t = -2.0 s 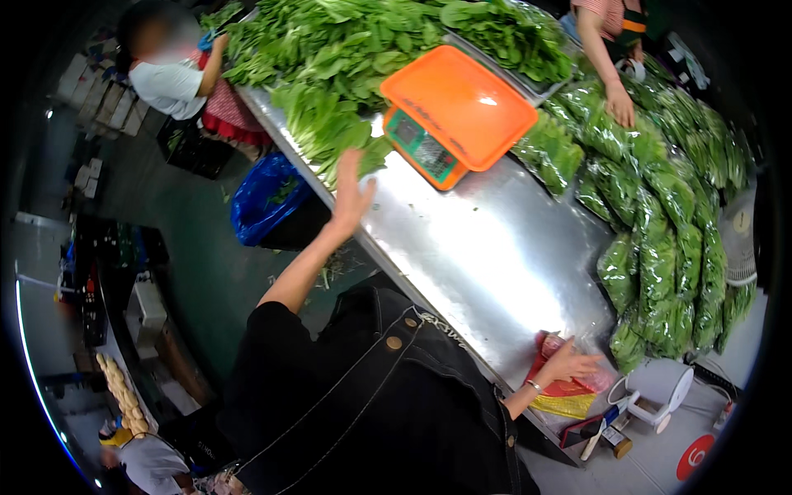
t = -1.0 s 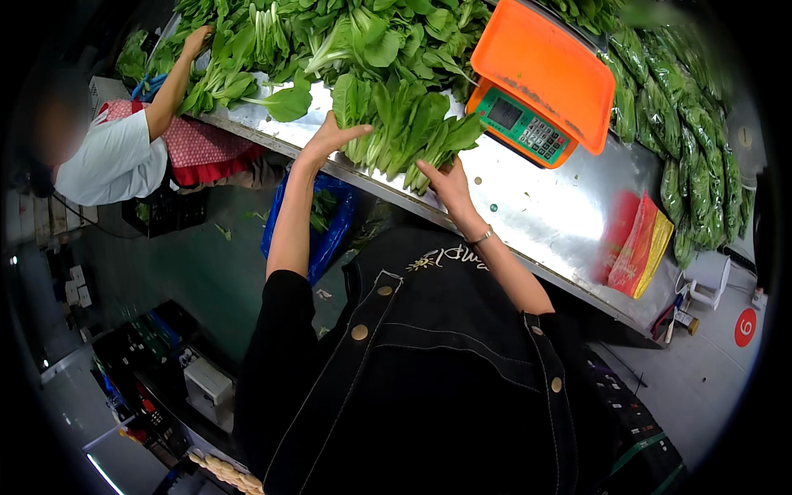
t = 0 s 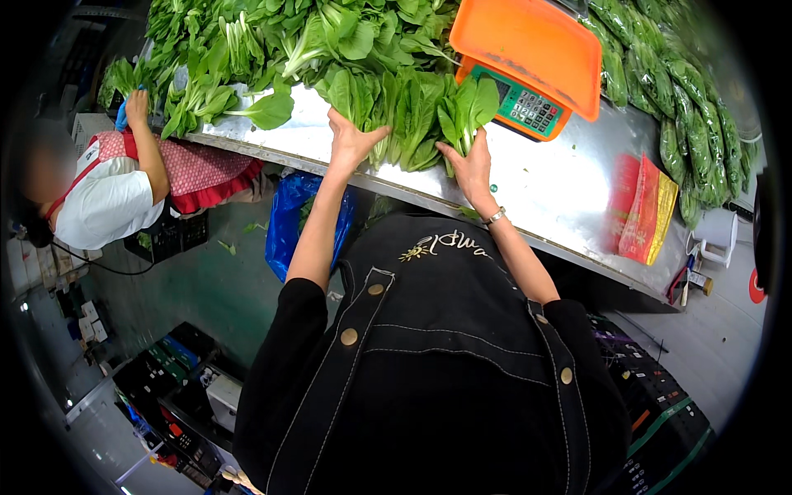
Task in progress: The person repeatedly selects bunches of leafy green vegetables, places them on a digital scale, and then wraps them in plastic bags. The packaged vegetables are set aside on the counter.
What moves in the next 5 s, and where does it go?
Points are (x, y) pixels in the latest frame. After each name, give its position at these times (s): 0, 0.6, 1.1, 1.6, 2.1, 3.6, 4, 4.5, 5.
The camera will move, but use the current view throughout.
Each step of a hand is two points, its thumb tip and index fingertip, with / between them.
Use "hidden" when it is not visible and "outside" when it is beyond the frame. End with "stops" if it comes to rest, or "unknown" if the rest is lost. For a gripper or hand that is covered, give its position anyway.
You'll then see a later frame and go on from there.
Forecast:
large bunch of leafy greens: (408, 114) (406, 113) (403, 114) (400, 109) (429, 126) (531, 35) (529, 50) stops
left hand: (390, 130)/(339, 105) (408, 140)/(348, 106) (390, 133)/(343, 102) (387, 131)/(365, 111) (409, 173)/(406, 136) (522, 48)/(465, 18) outside outside outside
right hand: (441, 145)/(470, 126) (482, 148)/(507, 128) (418, 135)/(435, 123) (407, 128)/(430, 114) (437, 168)/(441, 148) (556, 67)/(561, 79) (601, 93)/(600, 115) (602, 134)/(600, 149) (596, 139)/(594, 152)

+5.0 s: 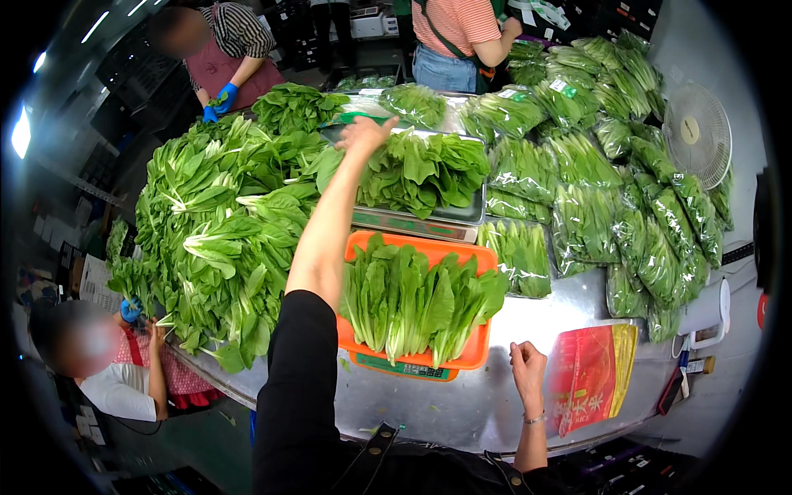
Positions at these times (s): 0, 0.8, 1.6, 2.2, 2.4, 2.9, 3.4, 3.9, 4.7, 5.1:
small bunch of leafy greens: (365, 176) (361, 170) (355, 172) (324, 162) (283, 165) (330, 305) (422, 368) (388, 365) (297, 401) (297, 407)
left hand: (398, 120)/(355, 122) (387, 137)/(349, 134) (386, 149)/(351, 138) (313, 140)/(292, 137) (259, 142)/(249, 134) (355, 293)/(351, 247) (407, 377)/(464, 370) (364, 368)/(357, 348) (348, 402)/(345, 372) (330, 402)/(332, 379)
right hand: (514, 346)/(514, 359) (414, 191)/(408, 164) (420, 194)/(417, 166) (419, 193)/(414, 168) (417, 189)/(412, 161) (403, 271)/(384, 244) (418, 393)/(410, 359) (382, 388)/(382, 354) (351, 414)/(349, 376) (344, 418)/(348, 379)

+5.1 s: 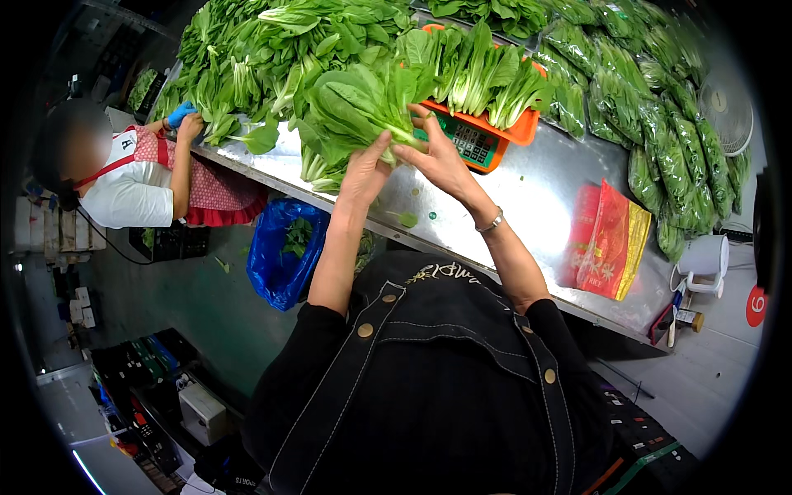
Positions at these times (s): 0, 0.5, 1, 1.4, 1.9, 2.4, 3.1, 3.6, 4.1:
small bunch of leafy greens: (361, 109) (368, 104) (397, 30) (487, 55) (478, 21) (293, 47) (336, 132) (391, 148) (391, 148)
left hand: (386, 133)/(388, 122) (393, 148)/(392, 130) (401, 90)/(408, 89) (474, 79)/(474, 79) (454, 71)/(453, 72) (310, 100)/(304, 90) (337, 174)/(317, 156) (329, 178)/(288, 162) (500, 159)/(493, 121)
right hand: (399, 145)/(410, 113) (422, 122)/(423, 118) (427, 74)/(436, 61) (493, 82)/(505, 84) (499, 96)/(508, 111) (496, 110)/(507, 128) (340, 172)/(357, 168) (502, 150)/(510, 156) (521, 144)/(522, 132)

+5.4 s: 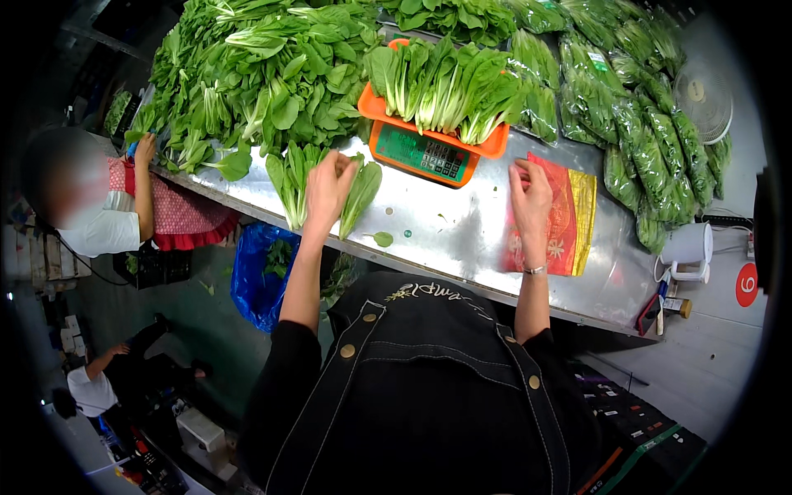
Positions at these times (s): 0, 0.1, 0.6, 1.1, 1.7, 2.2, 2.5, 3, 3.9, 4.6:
large bunch of leafy greens: (443, 87) (443, 87) (443, 87) (443, 87) (443, 87) (443, 87) (443, 87) (443, 87) (467, 84) (493, 80)
single leafy green stalk: hidden hidden hidden (418, 74) (415, 24) (307, 155) (313, 182) hidden hidden hidden
left hand: (357, 164)/(346, 165) (363, 133)/(353, 135) (400, 106)/(383, 110) (393, 98)/(382, 101) (393, 104)/(382, 100) (333, 193)/(328, 184) (341, 229)/(328, 219) (383, 98)/(357, 105) (419, 83)/(406, 73) (449, 92)/(446, 83)
right hand: (513, 170)/(519, 165) (503, 156)/(507, 152) (446, 121)/(448, 119) (403, 110)/(414, 105) (423, 60)/(423, 61) (380, 220)/(380, 206) (478, 303)/(476, 296) (483, 139)/(497, 129) (471, 99)/(473, 96) (486, 88)/(474, 92)

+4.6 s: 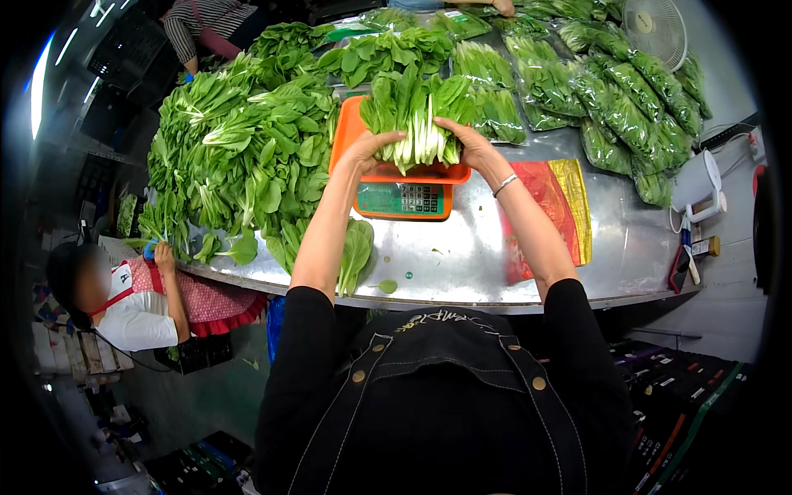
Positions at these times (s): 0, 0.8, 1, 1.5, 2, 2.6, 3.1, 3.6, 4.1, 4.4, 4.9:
large bunch of leafy greens: (417, 119) (419, 110) (428, 128) (428, 128) (430, 92) (432, 108) (430, 100) (422, 126) (564, 181) (544, 218) (540, 219)
left hand: (404, 135)/(402, 126) (410, 138)/(398, 112) (420, 145)/(411, 126) (424, 137)/(415, 124) (425, 148)/(424, 132) (426, 147)/(427, 135) (430, 143)/(425, 137) (420, 156)/(418, 133) (570, 214)/(569, 211) (531, 221)/(524, 230) (523, 220)/(501, 222)
right hand: (436, 118)/(429, 124) (433, 120)/(445, 112) (440, 134)/(442, 136) (435, 128)/(435, 132) (439, 139)/(441, 127) (435, 136)/(437, 147) (433, 136)/(433, 145) (429, 158)/(429, 139) (568, 210)/(565, 191) (541, 237)/(540, 226) (529, 238)/(540, 247)

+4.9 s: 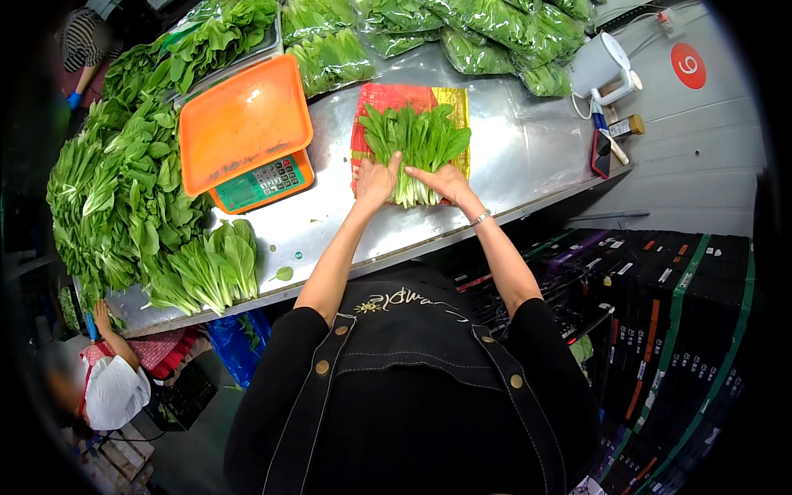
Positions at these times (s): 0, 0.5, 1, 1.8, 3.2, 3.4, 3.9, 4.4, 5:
large bunch of leafy greens: (413, 148) (411, 151) (410, 146) (399, 120) (382, 140) (393, 144) (383, 147) (388, 107) hidden
red and yellow plastic wrapping sheet: (412, 136) (412, 136) (405, 140) (397, 140) (401, 141) (408, 145) (418, 151) (404, 155) (576, 226)
left hand: (398, 155)/(379, 163) (396, 146)/(380, 145) (427, 171)/(371, 136) (388, 155)/(380, 135) (377, 125)/(370, 127) (392, 165)/(381, 131) (390, 163)/(366, 130) (411, 147)/(374, 136) (558, 179)/(561, 153)
right hand: (408, 172)/(428, 175) (408, 173)/(432, 186) (402, 189)/(418, 190) (412, 154)/(408, 151) (399, 150)/(398, 128) (401, 153)/(399, 133) (391, 166)/(367, 117) (389, 124)/(393, 86) (589, 209)/(608, 204)

